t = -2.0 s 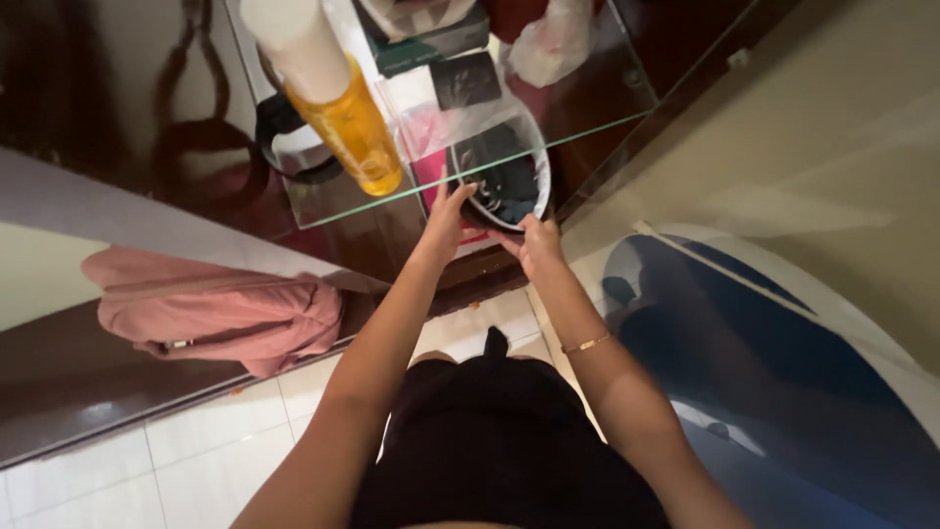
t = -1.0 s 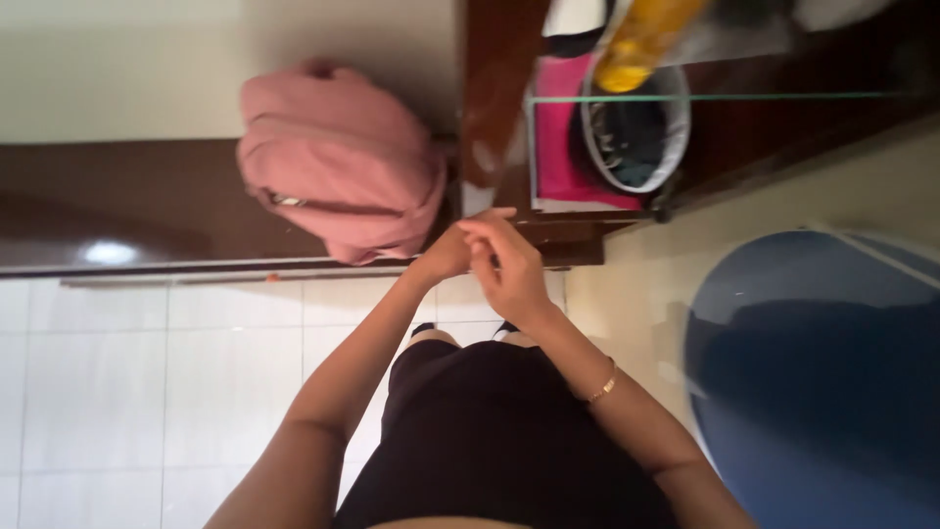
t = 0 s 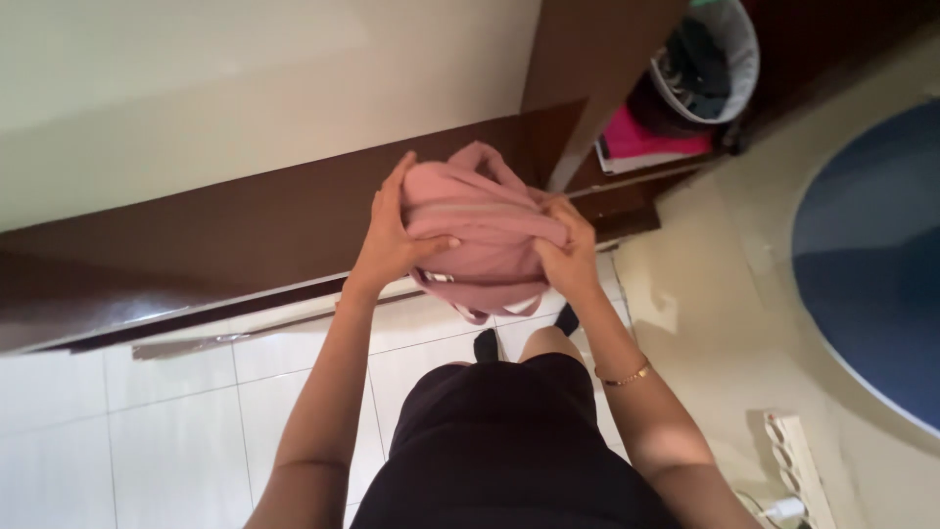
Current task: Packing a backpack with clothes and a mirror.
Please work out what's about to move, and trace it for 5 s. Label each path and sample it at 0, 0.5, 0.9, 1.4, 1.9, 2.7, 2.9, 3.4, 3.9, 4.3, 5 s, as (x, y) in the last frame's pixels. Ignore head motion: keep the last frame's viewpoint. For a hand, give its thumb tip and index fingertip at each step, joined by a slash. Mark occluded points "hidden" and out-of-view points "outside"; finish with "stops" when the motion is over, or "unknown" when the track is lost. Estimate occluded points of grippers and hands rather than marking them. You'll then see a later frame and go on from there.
pink backpack: (482, 235) (515, 291) (496, 293) (488, 305) (500, 294) (519, 237) (514, 254) (520, 210) (525, 187) (535, 175) (530, 171)
left hand: (456, 243)/(407, 158) (479, 281)/(488, 263) (471, 288)/(486, 261) (484, 311)/(492, 294) (478, 284)/(460, 215) (518, 252)/(510, 221) (505, 222)/(505, 200) (494, 203)/(488, 184) (504, 268)/(510, 242) (525, 228)/(518, 212) (557, 220)/(513, 179)
right hand: (539, 238)/(540, 227) (599, 276)/(576, 244) (540, 226)/(517, 201) (499, 262)/(483, 222) (520, 289)/(501, 244) (499, 271)/(462, 225) (504, 257)/(512, 171) (578, 269)/(531, 268) (569, 203)/(525, 195) (573, 207)/(545, 193) (552, 201)/(530, 193)

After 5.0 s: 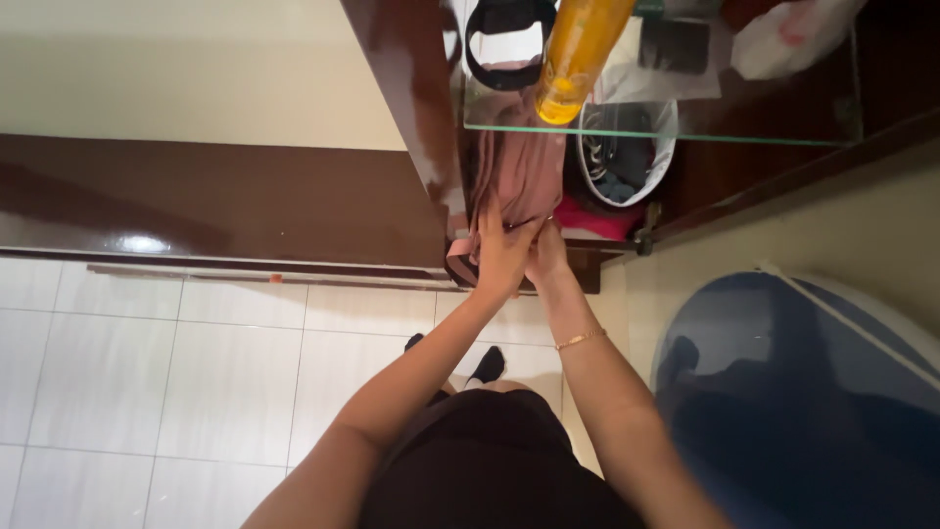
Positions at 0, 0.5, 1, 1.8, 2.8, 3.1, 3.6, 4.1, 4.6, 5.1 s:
pink backpack: (517, 176) (511, 181) (537, 184) (538, 175) (546, 157) (537, 160) (528, 162) (544, 171) (549, 171) (540, 174)
left hand: (535, 221)/(495, 182) (493, 246)/(487, 217) (485, 270)/(478, 250) (495, 261)/(483, 236) (504, 265)/(489, 224) (502, 265)/(490, 249) (486, 234)/(496, 236) (494, 240)/(499, 237) (499, 241)/(508, 239) (493, 247)/(487, 236)
right hand: (541, 206)/(520, 199) (531, 252)/(524, 248) (484, 263)/(483, 254) (530, 232)/(517, 228) (487, 166)/(486, 160) (487, 176)/(496, 185) (512, 253)/(554, 233) (520, 247)/(524, 238) (493, 219)/(496, 217) (483, 214)/(484, 220)

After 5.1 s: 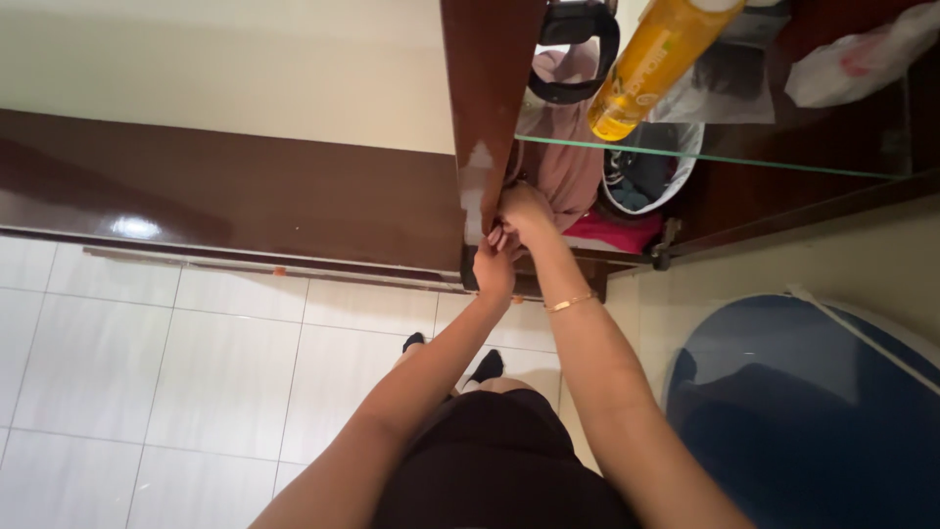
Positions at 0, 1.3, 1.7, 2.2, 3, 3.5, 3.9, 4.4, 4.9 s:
pink backpack: (558, 169) (551, 175) (543, 182) (543, 177) (543, 175) (543, 174) (540, 173) (564, 170) (552, 178)
left hand: (509, 242)/(502, 231) (541, 242)/(521, 211) (526, 237)/(507, 211) (519, 243)/(492, 216) (504, 210)/(492, 196) (487, 208)/(486, 197) (504, 244)/(496, 227) (504, 240)/(506, 227) (485, 271)/(493, 257)
right hand: (499, 209)/(500, 214) (523, 189)/(524, 194) (509, 193)/(506, 193) (525, 180)/(533, 175) (514, 193)/(534, 149) (489, 169)/(491, 177) (477, 182)/(494, 165) (507, 211)/(512, 188) (498, 257)/(493, 246)

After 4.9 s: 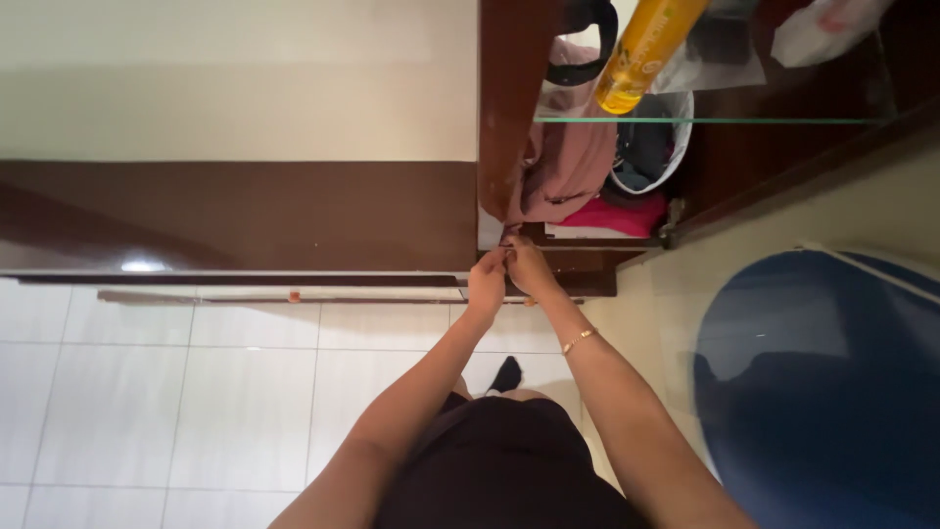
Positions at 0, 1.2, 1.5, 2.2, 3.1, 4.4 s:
pink backpack: (567, 162) (577, 44) stops
round white-framed mirror with blue back: (825, 397) (825, 397) (825, 397) (825, 397) (568, 177) (535, 99)
left hand: (498, 264)/(505, 250) (512, 269)/(519, 257) (576, 247)/(587, 234) (680, 307)/(687, 279) (570, 339)/(542, 269) (447, 225)/(444, 229)
right hand: (511, 250)/(505, 238) (538, 233)/(535, 228) (653, 237)/(650, 227) outside (604, 291)/(613, 272) (449, 223)/(484, 159)

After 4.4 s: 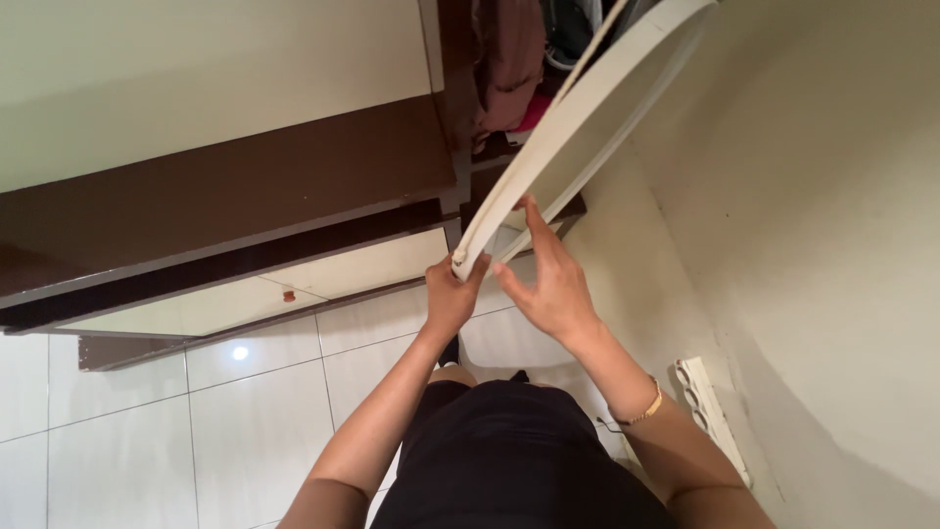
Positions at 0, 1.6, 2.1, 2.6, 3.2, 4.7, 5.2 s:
round white-framed mirror with blue back: (580, 132) (638, 133) (654, 140) (750, 119) outside hidden hidden
left hand: (486, 258)/(481, 261) (501, 222)/(498, 219) (506, 224)/(503, 219) (525, 199)/(522, 194) (671, 234)/(638, 180) outside outside

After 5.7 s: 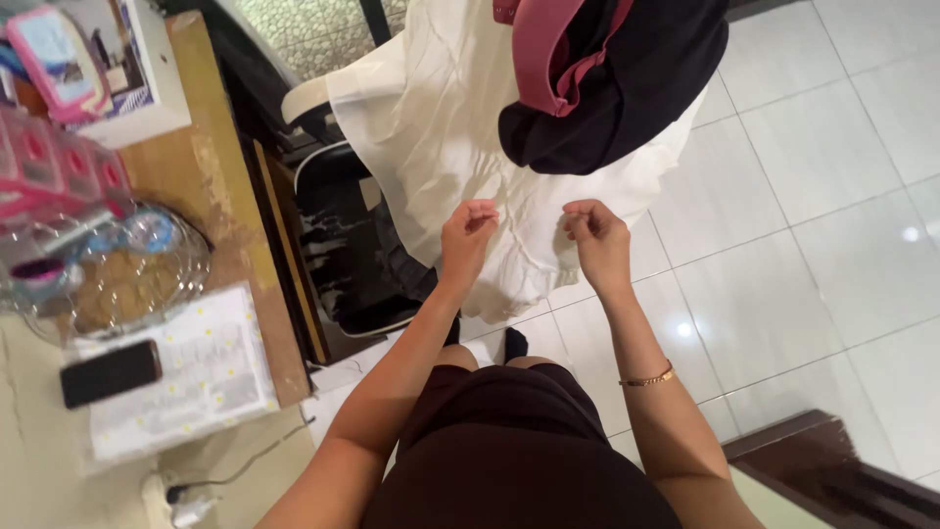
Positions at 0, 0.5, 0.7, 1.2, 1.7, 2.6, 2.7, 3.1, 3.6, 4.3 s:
dark pink bra: (555, 47) (555, 47) (555, 47) (555, 47) (555, 47) (780, 246) (777, 282) (653, 348) (602, 310) (594, 450)
black garment: (634, 91) (634, 91) (634, 91) (634, 91) (634, 91) (627, 80) (616, 75) (639, 85) (708, 351) (674, 463)
left hand: (493, 220)/(491, 207) (488, 220)/(489, 209) (493, 221)/(495, 209) (494, 213)/(500, 202) (505, 203)/(503, 184) (538, 207)/(548, 178) (548, 197)/(557, 167) (587, 313)/(586, 294) (581, 447)/(622, 437) (641, 354)/(659, 358)
right hand: (576, 214)/(566, 212) (587, 228)/(561, 254) (586, 225)/(556, 250) (609, 227)/(586, 248) (584, 203)/(634, 186) (863, 369)/(846, 323) (852, 393)/(841, 342) (702, 334)/(749, 303) (623, 307)/(671, 272) (663, 438)/(684, 419)

